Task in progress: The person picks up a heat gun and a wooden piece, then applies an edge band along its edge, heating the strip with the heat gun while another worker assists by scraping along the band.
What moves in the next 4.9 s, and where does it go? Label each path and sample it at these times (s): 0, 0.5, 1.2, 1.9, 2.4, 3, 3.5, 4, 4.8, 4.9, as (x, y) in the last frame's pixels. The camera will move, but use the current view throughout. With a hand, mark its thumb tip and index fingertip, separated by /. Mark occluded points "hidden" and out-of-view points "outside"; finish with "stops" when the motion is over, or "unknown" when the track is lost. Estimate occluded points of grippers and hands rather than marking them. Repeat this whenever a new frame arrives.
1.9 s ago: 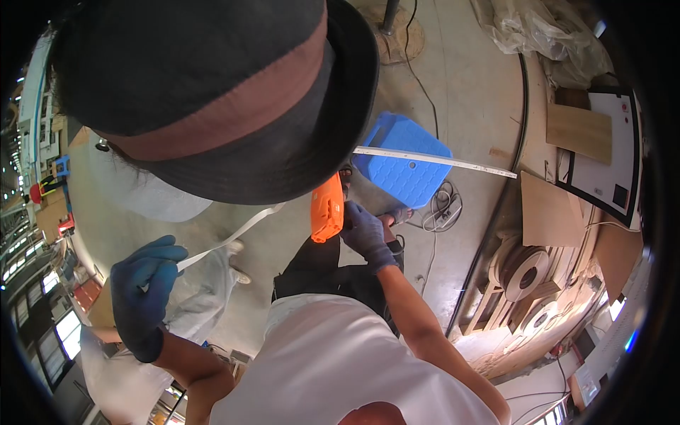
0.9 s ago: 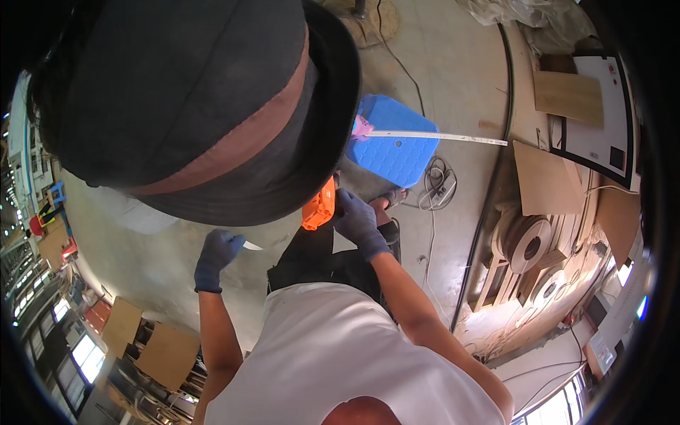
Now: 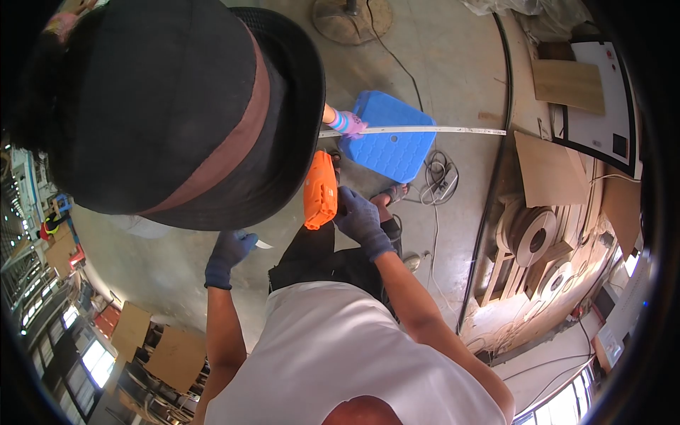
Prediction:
orange heat gun: (320, 190) (315, 201) (332, 211) (336, 253) (350, 274) (375, 278) (387, 293) (401, 306) (399, 300) (399, 301)
white edge band strip: (263, 244) (265, 244) (274, 231) (294, 201) (289, 231) (282, 225) (432, 236) (397, 253) (393, 281) (394, 287)
left hand: (256, 234)/(252, 241) (258, 235)/(253, 239) (250, 225)/(249, 232) (278, 191)/(271, 197) (260, 233)/(256, 231) (267, 223)/(269, 224) (411, 231)/(404, 221) (384, 240)/(390, 230) (376, 271)/(377, 261) (380, 276)/(379, 265)
right hand: (334, 210)/(341, 197) (328, 208)/(335, 197) (343, 231)/(353, 221) (332, 278)/(342, 262) (344, 295)/(345, 282) (359, 296)/(364, 286) (364, 304)/(371, 298) (382, 316)/(389, 308) stops

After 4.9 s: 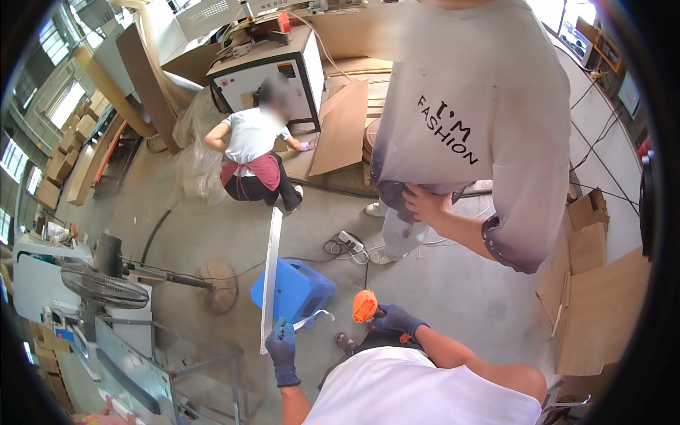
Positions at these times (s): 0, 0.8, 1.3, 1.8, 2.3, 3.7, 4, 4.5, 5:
orange heat gun: (364, 306) (364, 306) (369, 312) (363, 301) (355, 302) (306, 309) (301, 303) (302, 305) (283, 300)
white edge band strip: (314, 316) (304, 318) (319, 315) (298, 333) (303, 325) (257, 321) (262, 319) (238, 274) (244, 309)
left hand: (288, 326)/(288, 324) (278, 333)/(275, 329) (292, 337)/(289, 332) (282, 336)/(282, 333) (275, 334)/(273, 330) (233, 318)/(239, 317) (240, 317)/(245, 315) (228, 279)/(227, 272) (233, 334)/(236, 331)
right hand: (374, 322)/(374, 314) (372, 324)/(372, 317) (373, 327)/(377, 319) (366, 319)/(371, 311) (363, 319)/(364, 308) (306, 326)/(313, 320) (301, 321)/(306, 316) (298, 324)/(302, 321) (283, 320)/(286, 318)

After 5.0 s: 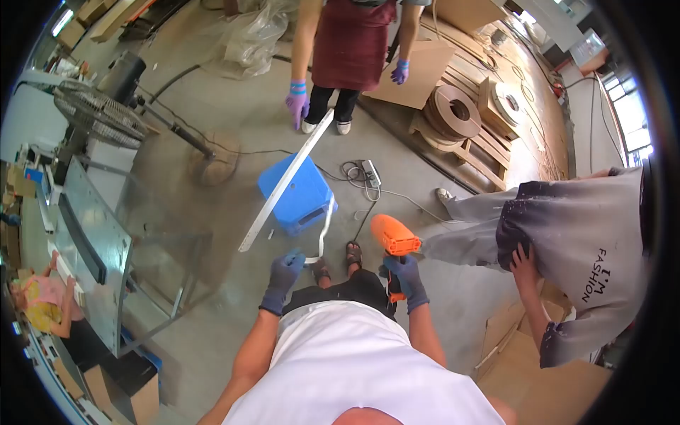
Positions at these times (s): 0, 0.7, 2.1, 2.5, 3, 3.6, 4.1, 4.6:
orange heat gun: (394, 235) (324, 141) (316, 122) (318, 123) (316, 124) (319, 125) (320, 126) (330, 119)
white edge band strip: (326, 226) (247, 266) (264, 255) (265, 257) (258, 274) (254, 255) (239, 201) (239, 201)
left hand: (301, 255)/(299, 250) (241, 268)/(239, 273) (245, 252)/(244, 254) (246, 256)/(246, 261) (235, 280)/(238, 287) (218, 285)/(224, 288) (226, 268)/(216, 265) (253, 256)/(242, 249)
right hand: (387, 259)/(386, 257) (322, 160)/(323, 159) (314, 136)/(317, 137) (316, 136)/(319, 137) (315, 137)/(318, 139) (317, 140)/(319, 142) (318, 141)/(320, 144) (326, 134)/(330, 137)

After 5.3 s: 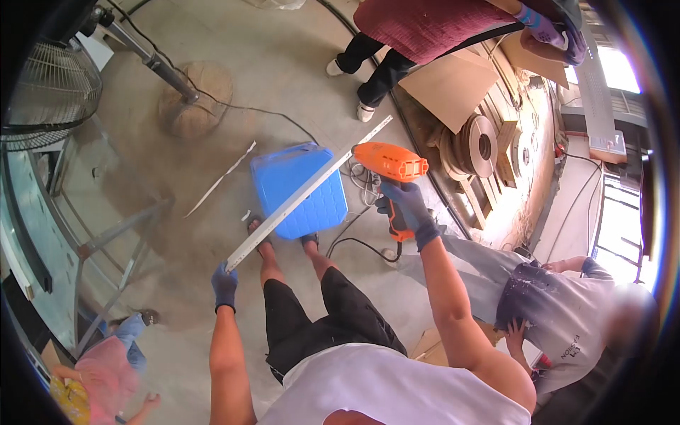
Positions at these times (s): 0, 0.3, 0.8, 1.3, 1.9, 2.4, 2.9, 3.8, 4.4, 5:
orange heat gun: (390, 161) (382, 170) (390, 158) (372, 177) (368, 182) (372, 177) (352, 200) (328, 220) (325, 225) (336, 215)
right hand: (385, 185)/(381, 184) (378, 195)/(375, 191) (386, 182)/(383, 180) (371, 202)/(368, 200) (365, 208)/(363, 204) (369, 203)/(366, 200) (351, 227)/(350, 217) (329, 247)/(327, 236) (326, 249)/(326, 244) (334, 241)/(333, 227)

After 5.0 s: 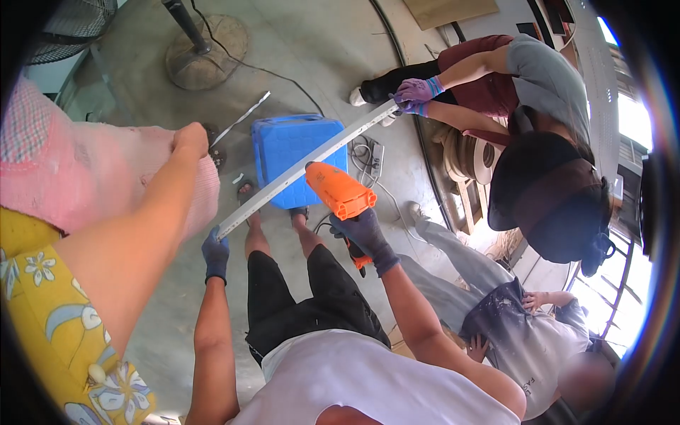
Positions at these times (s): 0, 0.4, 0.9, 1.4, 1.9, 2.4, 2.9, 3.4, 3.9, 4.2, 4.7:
orange heat gun: (340, 190) (345, 187) (380, 163) (423, 132) (433, 123) (442, 116) (441, 117) (433, 124) (430, 130) (436, 125) (444, 112)
right hand: (334, 217)/(335, 202) (338, 213)/(337, 206) (368, 188)/(368, 180) (411, 151)/(409, 147) (422, 140)/(420, 137) (434, 130)/(429, 129) (434, 132)/(429, 130) (427, 143)/(421, 141) (424, 148)/(418, 145) (430, 142)/(423, 140) (439, 129)/(432, 128)

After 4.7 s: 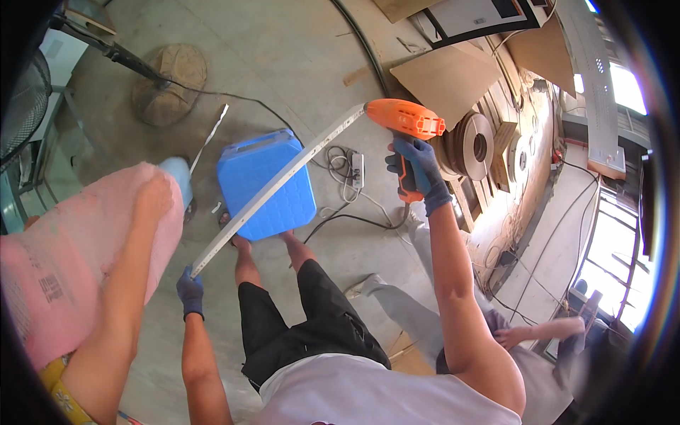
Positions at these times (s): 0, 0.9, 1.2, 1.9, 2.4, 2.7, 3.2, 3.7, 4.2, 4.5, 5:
orange heat gun: (405, 118) (396, 131) (389, 138) (376, 151) (365, 161) (357, 167) (356, 162) (338, 176) (331, 187) (332, 187) (329, 193)
right hand: (399, 141)/(393, 138) (391, 159)/(387, 155) (385, 166)/(381, 161) (373, 181)/(370, 170) (363, 190)/(361, 184) (354, 196)/(352, 189) (355, 191)/(352, 185) (336, 208)/(337, 194) (331, 221)/(332, 211) (332, 222)/(331, 210) (329, 227)/(328, 218)

